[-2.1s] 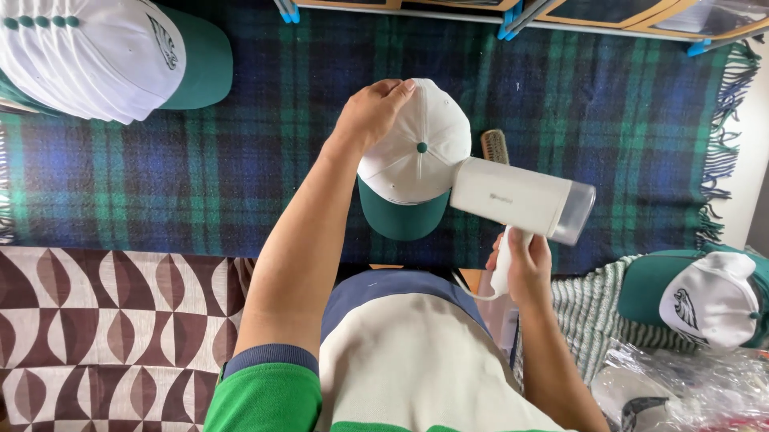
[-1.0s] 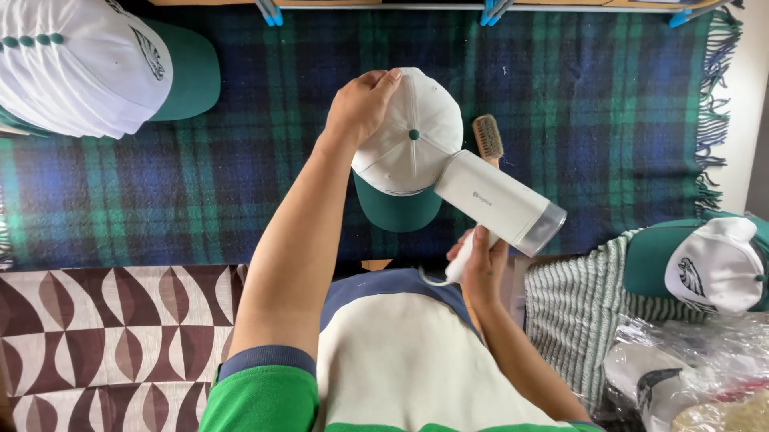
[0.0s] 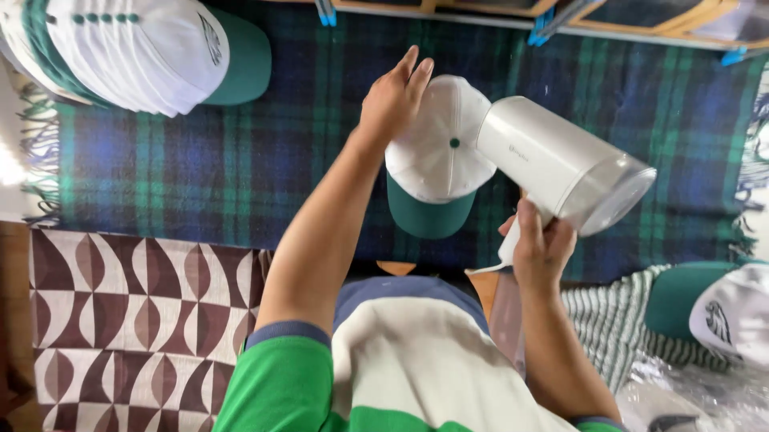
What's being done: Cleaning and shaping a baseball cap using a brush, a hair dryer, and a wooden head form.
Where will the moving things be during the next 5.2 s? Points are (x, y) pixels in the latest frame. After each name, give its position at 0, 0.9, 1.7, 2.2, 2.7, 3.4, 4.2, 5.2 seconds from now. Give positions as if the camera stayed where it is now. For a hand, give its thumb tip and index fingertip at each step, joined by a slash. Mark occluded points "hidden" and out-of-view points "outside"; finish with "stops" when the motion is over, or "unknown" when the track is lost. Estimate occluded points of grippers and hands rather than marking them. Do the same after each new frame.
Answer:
white baseball cap with green brim: (439, 154) (431, 140) (437, 153) stops
white handheld dryer: (555, 168) (438, 210) (398, 245) (364, 217) (349, 200) (345, 173) (369, 165) (354, 215)
left hand: (428, 61)/(413, 49) (421, 242)/(407, 224) (375, 265)/(375, 245) (385, 237)/(378, 230) (378, 220)/(378, 224) (357, 193)/(352, 204) (369, 205)/(359, 187) (379, 231)/(372, 229)
right hand: (524, 200)/(514, 221) (448, 103)/(438, 84) (450, 100)/(437, 82) (455, 92)/(440, 81) (454, 93)/(439, 81) (451, 92)/(440, 82) (449, 89)/(437, 81) (461, 139)/(461, 129)

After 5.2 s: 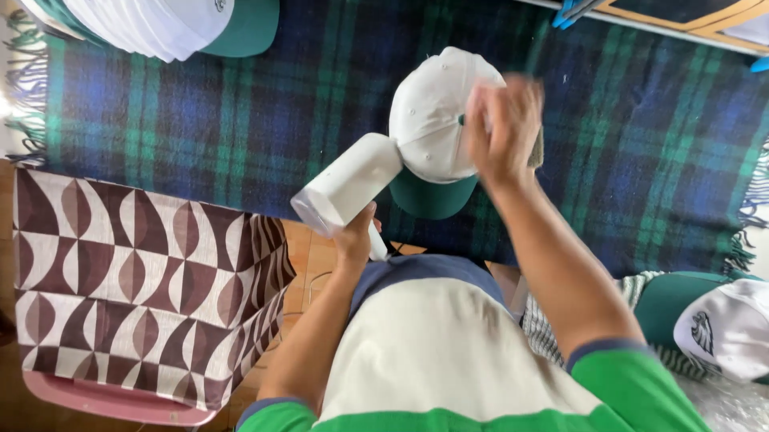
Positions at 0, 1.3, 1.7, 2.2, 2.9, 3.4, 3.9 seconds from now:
white handheld dryer: (348, 186) (428, 234) (466, 234) (509, 215) (381, 205) (427, 220) (568, 191)
left hand: (373, 206)/(366, 202) (390, 189)/(394, 189) (391, 189)/(395, 190) (390, 186)/(395, 189) (381, 187)/(390, 189) (374, 187)/(390, 186) (383, 196)/(384, 189)
right hand: (468, 114)/(469, 104) (446, 265)/(456, 233) (497, 256)/(495, 235) (513, 253)/(519, 261) (397, 236)/(413, 205) (448, 254)/(456, 226) (545, 223)/(552, 225)

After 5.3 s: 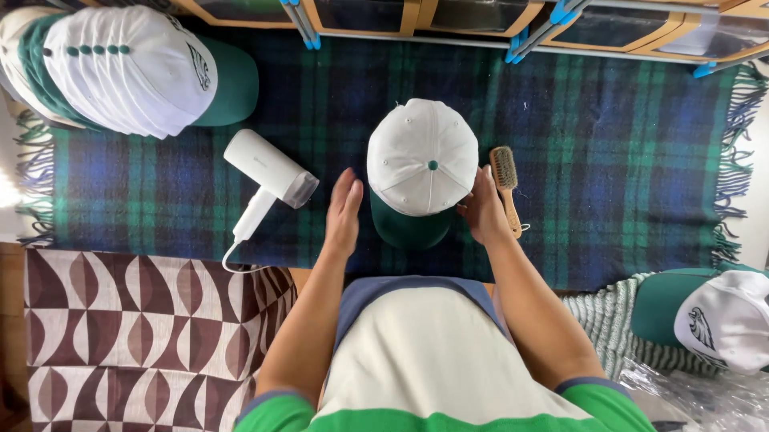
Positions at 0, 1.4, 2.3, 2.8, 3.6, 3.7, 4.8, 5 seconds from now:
white baseball cap with green brim: (421, 170) (450, 70) (427, 238) (412, 197) (419, 198) (421, 198) (431, 221) (428, 219)
wooden bristle brush: (506, 185) (506, 185) (506, 185) (506, 185) (533, 171) (475, 177) (414, 188) (435, 169)
left hand: (356, 187)/(344, 172) (395, 115)/(385, 89) (387, 212)/(373, 192) (367, 208)/(363, 207) (378, 216)/(369, 208) (383, 217)/(374, 209) (395, 239)/(387, 228) (395, 240)/(386, 228)
right hand: (488, 167)/(466, 158) (500, 108)/(513, 86) (424, 181)/(439, 189) (404, 231)/(399, 220) (533, 210)/(532, 194) (491, 213)/(496, 192) (430, 214)/(442, 212) (426, 206)/(445, 211)

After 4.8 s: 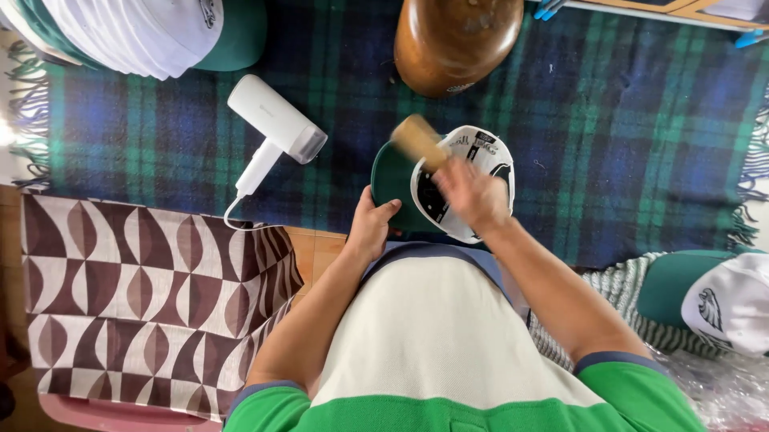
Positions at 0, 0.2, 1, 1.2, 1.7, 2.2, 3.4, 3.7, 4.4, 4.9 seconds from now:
white baseball cap with green brim: (439, 187) (436, 185) (440, 171) (456, 168) (447, 174) (439, 176) (437, 178) (442, 183) (446, 170) (435, 179)
wooden bristle brush: (425, 146) (448, 128) (434, 136) (401, 184) (402, 154) (436, 141) (462, 129) (447, 127) (397, 187) (460, 123)
right hand: (439, 179)/(452, 177) (435, 170)/(454, 176) (432, 172)/(456, 174) (424, 188)/(445, 190) (420, 177)/(448, 176) (434, 175)/(457, 176) (443, 166)/(463, 172) (432, 164)/(454, 169) (422, 190)/(443, 191) (451, 155)/(475, 166)

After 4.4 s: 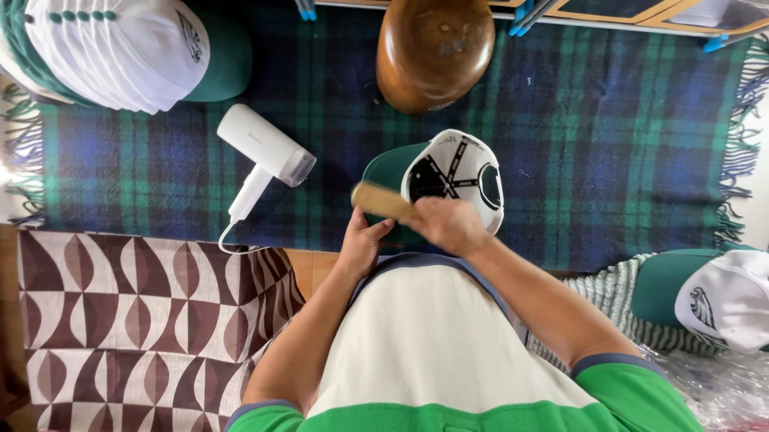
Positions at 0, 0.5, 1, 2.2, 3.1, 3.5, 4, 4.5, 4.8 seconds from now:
white baseball cap with green brim: (435, 184) (425, 193) (428, 198) (372, 147) (384, 158) (401, 167) (399, 165) (408, 165) (412, 162)
wooden bristle brush: (387, 204) (443, 139) (428, 175) (447, 191) (478, 181) (461, 172) (466, 196) (443, 214) (453, 198)
left hand: (391, 221)/(380, 204) (394, 228)/(380, 211) (405, 185)/(400, 172) (375, 196)/(377, 191) (380, 205)/(378, 197) (387, 213)/(388, 207) (388, 204)/(390, 204) (390, 200)/(391, 195) (393, 199)/(394, 194)
right hand: (413, 205)/(433, 205) (439, 170)/(463, 178) (439, 201)/(454, 197) (449, 223)/(463, 227) (467, 211)/(483, 219) (459, 203)/(477, 208) (462, 226)/(479, 232) (455, 237)/(474, 238) (452, 225)/(471, 235)

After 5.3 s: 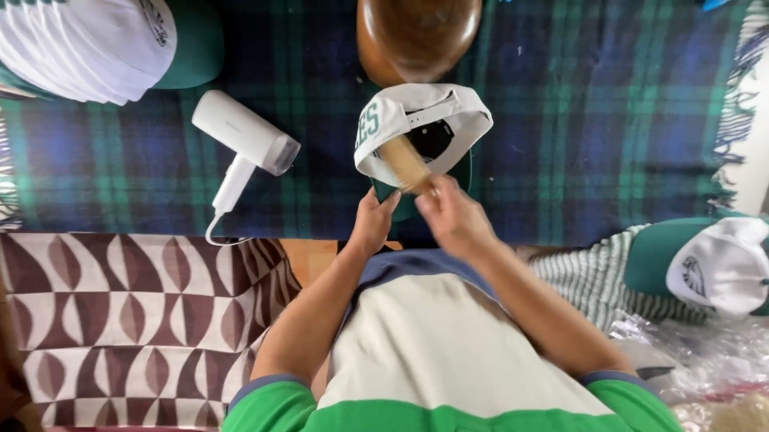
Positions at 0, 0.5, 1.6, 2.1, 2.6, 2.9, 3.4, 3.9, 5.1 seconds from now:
white baseball cap with green brim: (421, 142) (412, 144) (416, 152) (424, 157) (425, 158) (422, 159) (408, 155) (407, 155) (391, 145)
wooden bristle brush: (408, 166) (420, 158) (413, 168) (407, 162) (441, 156) (443, 159) (401, 177) (431, 148) (404, 163)
left hand: (400, 192)/(400, 182) (389, 193)/(389, 186) (384, 192)/(378, 179) (390, 201)/(385, 186) (383, 195)/(372, 172) (376, 193)/(366, 166) (369, 168)/(364, 145) (371, 150)/(370, 126) (352, 161)/(351, 162)
right hand: (424, 193)/(435, 180) (423, 190)/(422, 173) (428, 198)/(428, 175) (421, 185)/(423, 176) (442, 184)/(446, 179) (446, 184)/(456, 183) (429, 201)/(426, 189) (443, 181)/(442, 163) (421, 193)/(425, 165)

